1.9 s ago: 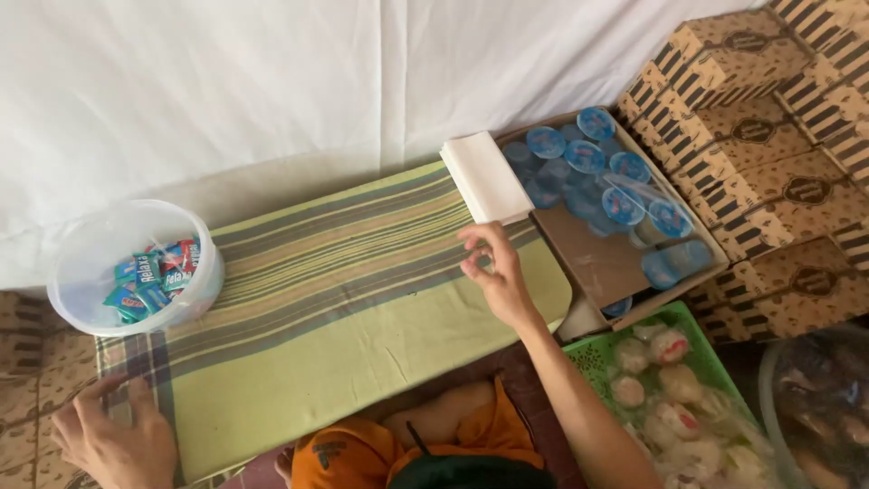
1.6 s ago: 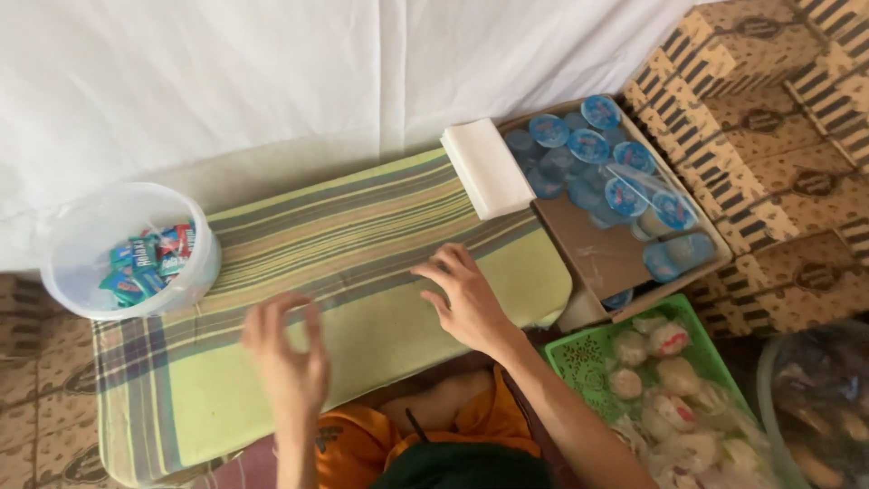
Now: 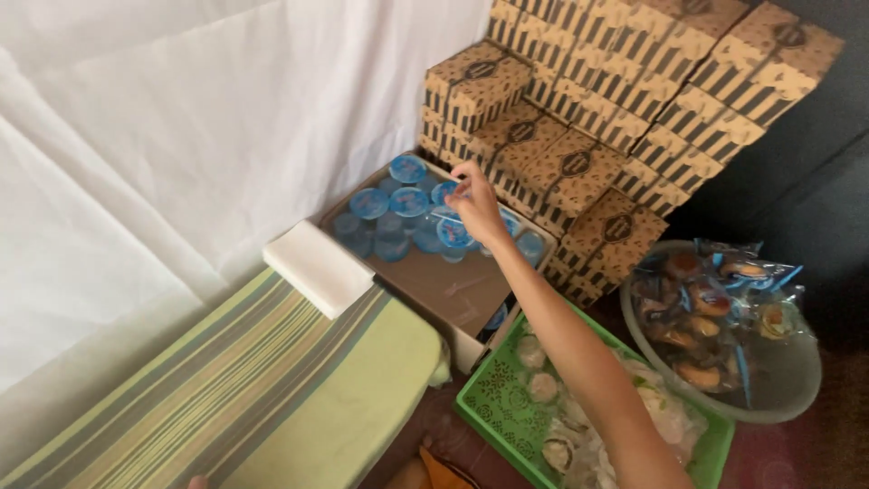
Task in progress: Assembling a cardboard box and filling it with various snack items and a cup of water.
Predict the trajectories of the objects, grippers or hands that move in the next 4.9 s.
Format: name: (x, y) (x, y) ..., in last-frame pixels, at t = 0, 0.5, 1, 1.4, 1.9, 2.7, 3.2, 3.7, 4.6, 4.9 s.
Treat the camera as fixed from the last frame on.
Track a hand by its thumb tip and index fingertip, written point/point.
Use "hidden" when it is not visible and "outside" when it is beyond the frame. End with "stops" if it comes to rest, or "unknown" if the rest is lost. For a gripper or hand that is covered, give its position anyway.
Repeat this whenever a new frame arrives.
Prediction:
patterned cardboard snack box: (478, 84) (476, 79) (447, 114) (312, 284) (206, 411) (190, 432) (194, 438) (182, 420) (151, 430) (155, 429)
right hand: (449, 194)/(453, 174) (463, 139)/(474, 94) (443, 176)/(450, 127) (311, 347)/(293, 328) (211, 488)/(153, 484) (291, 356)/(288, 311) (289, 366)/(285, 317) (281, 386)/(269, 343) (267, 393)/(257, 362) (272, 393)/(261, 361)

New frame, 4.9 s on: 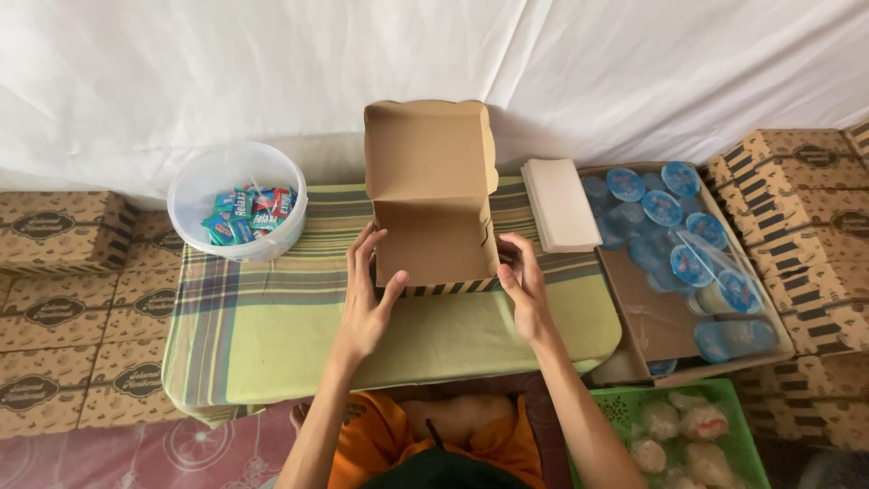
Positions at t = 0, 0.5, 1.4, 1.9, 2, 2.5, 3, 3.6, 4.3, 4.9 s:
patterned cardboard snack box: (433, 224) (435, 224) (435, 224) (437, 222) (441, 236) (455, 274) (443, 265) stops
left hand: (407, 268)/(388, 228) (405, 272)/(388, 231) (384, 261)/(372, 225) (369, 205)/(373, 170) (365, 212)/(384, 174) (359, 256)/(388, 223) (413, 270)/(410, 234) (410, 273)/(410, 240) stops
right hand: (499, 266)/(498, 238) (534, 243)/(542, 232) (541, 240)/(547, 233) (492, 204)/(498, 181) (491, 207)/(484, 170) (520, 243)/(493, 207) (477, 268)/(476, 222) (475, 265)/(466, 236) (477, 274)/(468, 232) (478, 274)/(463, 234)

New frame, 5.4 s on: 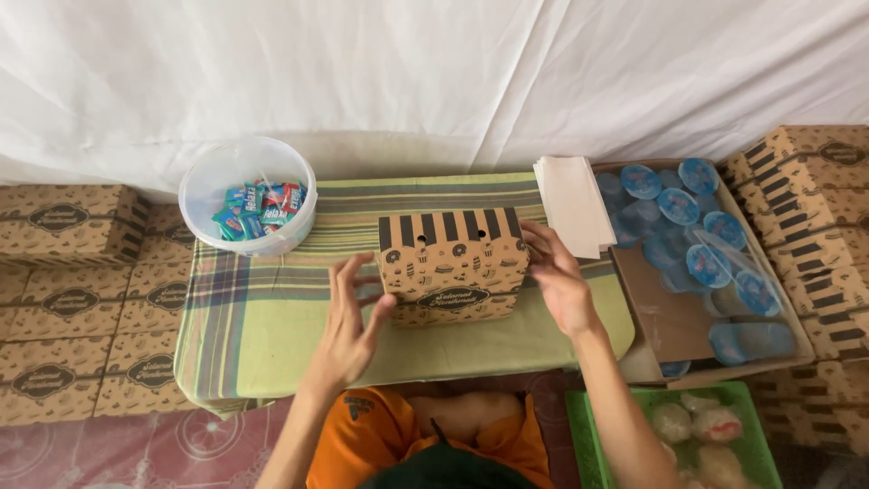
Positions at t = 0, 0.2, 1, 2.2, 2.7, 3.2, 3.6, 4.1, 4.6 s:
patterned cardboard snack box: (454, 266) (449, 266) (448, 262) (439, 250) (438, 244) stops
left hand: (392, 290)/(375, 253) (384, 277)/(361, 244) (361, 193)/(346, 187) (407, 218)/(423, 217) (459, 212)/(461, 217) (459, 209)/(457, 215) (460, 208)/(459, 216) (464, 210)/(468, 213) (440, 195)/(437, 199)
right hand: (525, 271)/(519, 219) (521, 293)/(518, 229) (507, 281)/(509, 240) (503, 277)/(497, 231) stops

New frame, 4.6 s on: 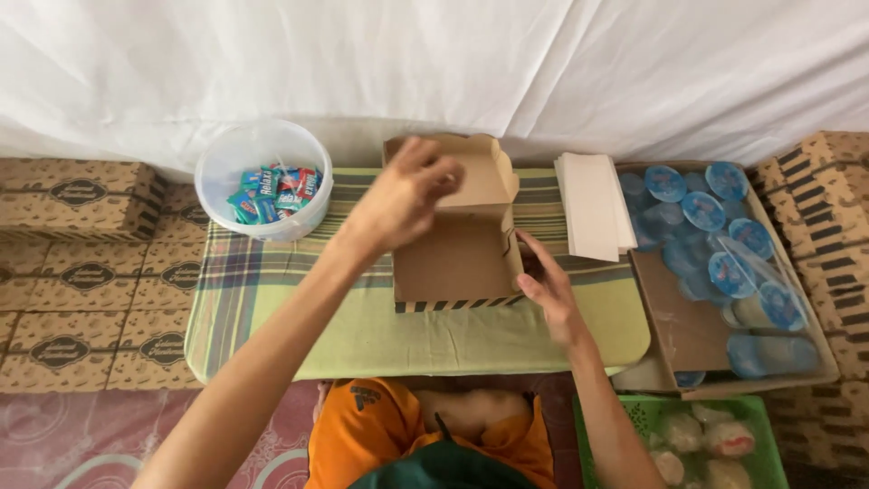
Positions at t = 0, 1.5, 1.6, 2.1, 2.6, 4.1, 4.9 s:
white paper napkin: (595, 205) (595, 205) (595, 205) (595, 205) (595, 205) (520, 235) (460, 236)
left hand: (455, 186)/(451, 190) (223, 298)/(226, 294) (216, 291)/(219, 287) (360, 258)/(358, 238) (403, 246)/(390, 205) (461, 289)/(468, 259) (445, 236)/(431, 213)
right hand: (518, 276)/(514, 230) (518, 277)/(518, 233) (518, 278)/(517, 234) (513, 282)/(513, 236) (563, 280)/(572, 247) (602, 234)/(610, 232) (550, 252)/(503, 234)

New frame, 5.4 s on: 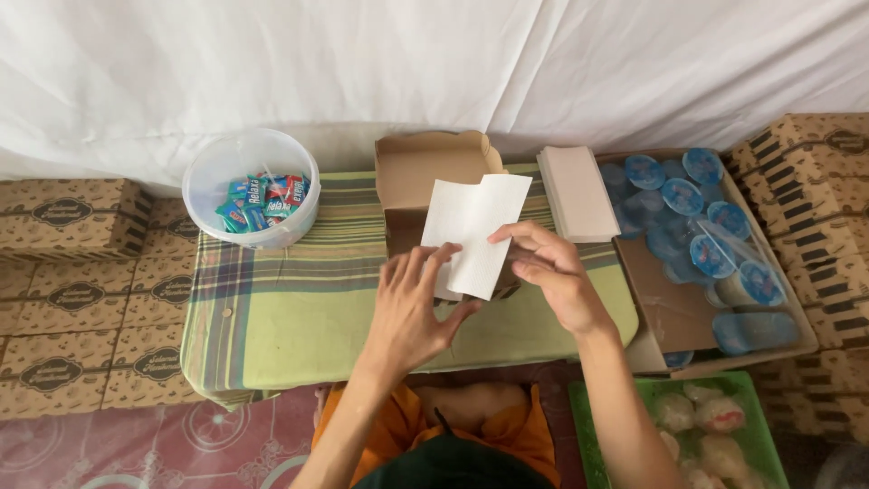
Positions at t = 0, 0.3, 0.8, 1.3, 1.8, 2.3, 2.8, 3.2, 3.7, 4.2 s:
white paper napkin: (474, 235) (474, 241) (450, 261) (446, 248) stops
left hand: (479, 307)/(459, 243) (419, 284)/(446, 249) (408, 264)/(423, 250) (444, 278)/(440, 256) (454, 283)/(452, 268) (449, 300)/(447, 291) (449, 294)/(444, 289) (393, 273)/(403, 261) (386, 248)/(378, 221) (389, 249)/(376, 212)
right hand: (519, 273)/(493, 238) (508, 280)/(485, 235) (499, 237)/(494, 234) (482, 219)/(483, 217) (483, 220)/(485, 217) (484, 220)/(488, 218) (466, 242)/(452, 227) (451, 265)/(432, 255) (427, 261)/(405, 239) (426, 261)/(414, 239)

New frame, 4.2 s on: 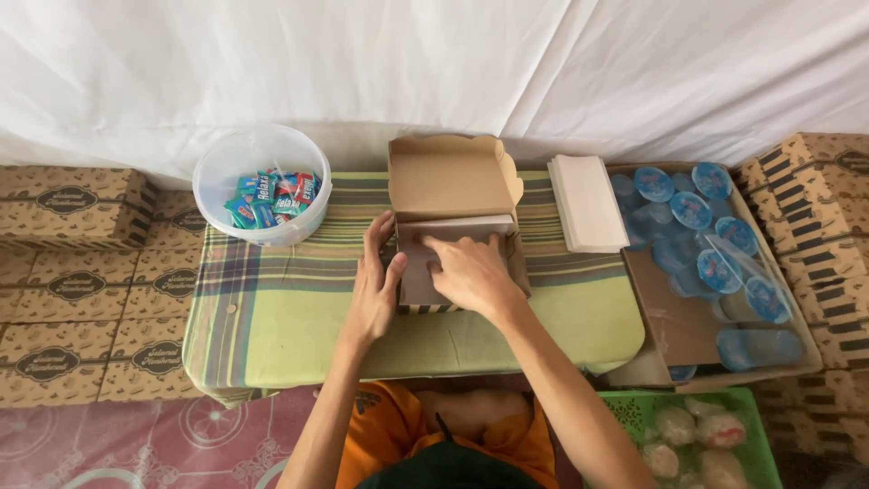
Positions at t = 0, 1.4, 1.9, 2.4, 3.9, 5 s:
water cup with blue lid: (717, 272) (717, 272) (717, 272) (717, 272) (721, 277) (502, 243)
right hand: (436, 266)/(424, 243) (431, 272)/(417, 239) (440, 272)/(419, 241) (654, 236)/(660, 217) (750, 277)/(702, 251) (472, 242)/(509, 195)

